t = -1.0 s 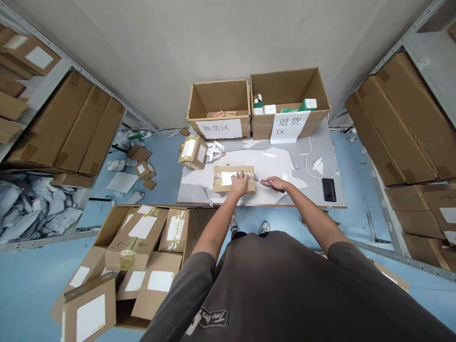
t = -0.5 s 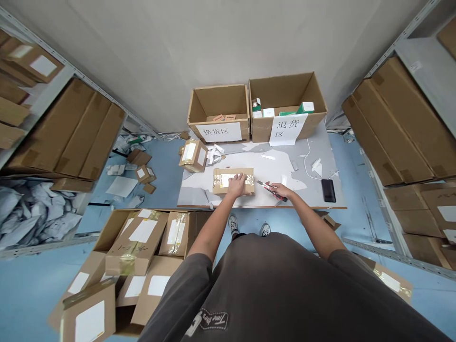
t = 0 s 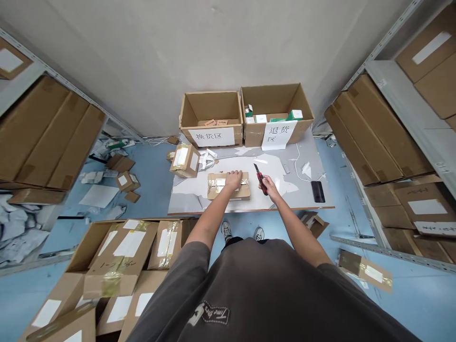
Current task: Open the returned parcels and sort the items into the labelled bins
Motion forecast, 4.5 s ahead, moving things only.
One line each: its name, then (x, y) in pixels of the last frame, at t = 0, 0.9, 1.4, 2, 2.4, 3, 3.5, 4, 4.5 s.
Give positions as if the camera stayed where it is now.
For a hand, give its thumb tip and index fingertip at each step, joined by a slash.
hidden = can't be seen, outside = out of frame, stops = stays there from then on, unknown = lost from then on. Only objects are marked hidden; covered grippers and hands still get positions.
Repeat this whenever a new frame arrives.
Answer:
red and black utility knife: (261, 181) (255, 183) (273, 177) (255, 181) (258, 184) (254, 184) (252, 183) (253, 180) (258, 188)
left hand: (238, 185)/(242, 174) (239, 184)/(241, 177) (238, 195)/(241, 179) (238, 181)/(223, 172) (219, 196)/(231, 188) (240, 188)/(231, 175) (237, 189)/(239, 176) (236, 193)/(239, 180) (237, 194)/(239, 179)
right hand: (262, 177)/(259, 178) (259, 187)/(257, 183) (272, 179)/(271, 176) (256, 180)/(254, 176) (259, 181)/(257, 183) (256, 178)/(253, 183) (251, 177)/(252, 181) (249, 181)/(254, 183) (252, 187)/(257, 190)

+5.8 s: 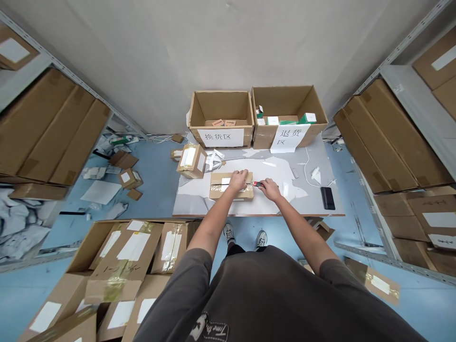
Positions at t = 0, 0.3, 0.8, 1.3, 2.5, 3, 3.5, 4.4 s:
red and black utility knife: (259, 185) (265, 181) (279, 179) (293, 194) (293, 199) stops
left hand: (244, 185)/(247, 174) (244, 185)/(246, 172) (244, 189)/(245, 179) (234, 185)/(233, 174) (213, 173)/(215, 173) (228, 194)/(228, 190) (226, 200)/(223, 194) (223, 211)/(222, 190)
right hand: (262, 187)/(261, 184) (268, 183)/(267, 181) (282, 174)/(277, 178) (290, 196)/(294, 196) (245, 195)/(238, 191) (239, 197)/(245, 185) (241, 191)/(242, 175) (239, 176)/(236, 167)

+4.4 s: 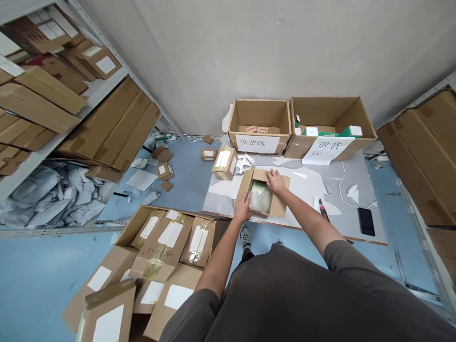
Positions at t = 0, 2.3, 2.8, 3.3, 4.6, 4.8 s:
taped brown cardboard parcel: (261, 194) (243, 198) stops
light green product box: (260, 197) (240, 200) stops
clear bubble wrap sleeve: (260, 199) (243, 205) (244, 203) (242, 204) stops
left hand: (250, 214)/(252, 193) (241, 216)/(225, 202) (239, 207)/(232, 199) (229, 207)/(231, 191) stops
right hand: (269, 182)/(267, 172) (239, 194)/(238, 185) (239, 193)/(239, 185) (238, 197)/(240, 197) stops

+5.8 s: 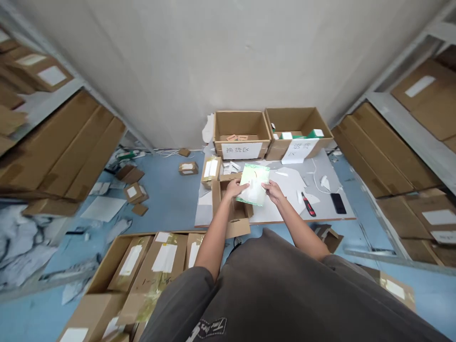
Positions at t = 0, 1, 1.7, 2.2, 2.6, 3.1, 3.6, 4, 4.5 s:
light green product box: (254, 184) (281, 193) (276, 194) stops
clear bubble wrap sleeve: (253, 190) (288, 186) (281, 189) (275, 188) (276, 183) (279, 184) (280, 180) (265, 184) (265, 183)
left hand: (250, 186)/(244, 182) (276, 191)/(276, 187) (279, 202)/(274, 202) unknown
right hand: (260, 184)/(262, 182) (278, 195)/(280, 199) (279, 194)/(279, 186) (276, 195)/(278, 189) (276, 197)/(280, 193) (280, 196)/(283, 189) (283, 196)/(282, 193) (279, 197)/(280, 194) (278, 198)/(280, 194)

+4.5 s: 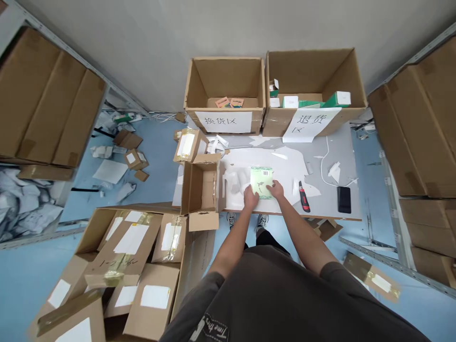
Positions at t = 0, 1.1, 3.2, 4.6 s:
light green product box: (261, 181) (262, 177) (260, 162) (258, 164)
left hand: (254, 193)/(252, 186) (261, 181)/(257, 174) (250, 165)/(252, 157) (253, 175)/(251, 159)
right hand: (266, 186)/(271, 181) (268, 180)/(271, 178) (274, 167)/(279, 140) (269, 172)/(269, 156)

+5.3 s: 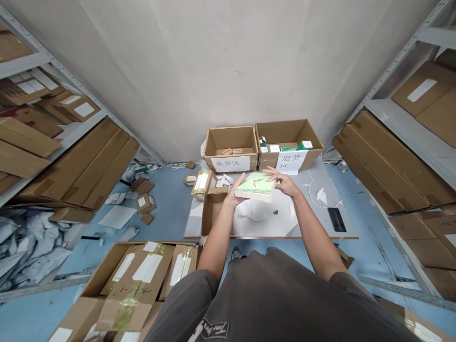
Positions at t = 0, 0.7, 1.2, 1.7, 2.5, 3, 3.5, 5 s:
light green product box: (256, 186) (259, 180) (255, 177) (258, 174) (249, 176) (245, 156) (240, 133) (232, 156)
left hand: (247, 176)/(256, 184) (257, 187)/(251, 173) (241, 173)/(253, 185) (255, 186)/(253, 168) (248, 186)/(240, 168) (243, 167)/(236, 153) (239, 140)/(230, 130) (243, 212)/(242, 199)
right hand: (267, 186)/(269, 181) (266, 182)/(269, 171) (266, 186)/(266, 180) (265, 175)/(269, 164) (254, 179)/(264, 164) (247, 160)/(255, 145) (242, 136)/(248, 123) (253, 211)/(255, 197)

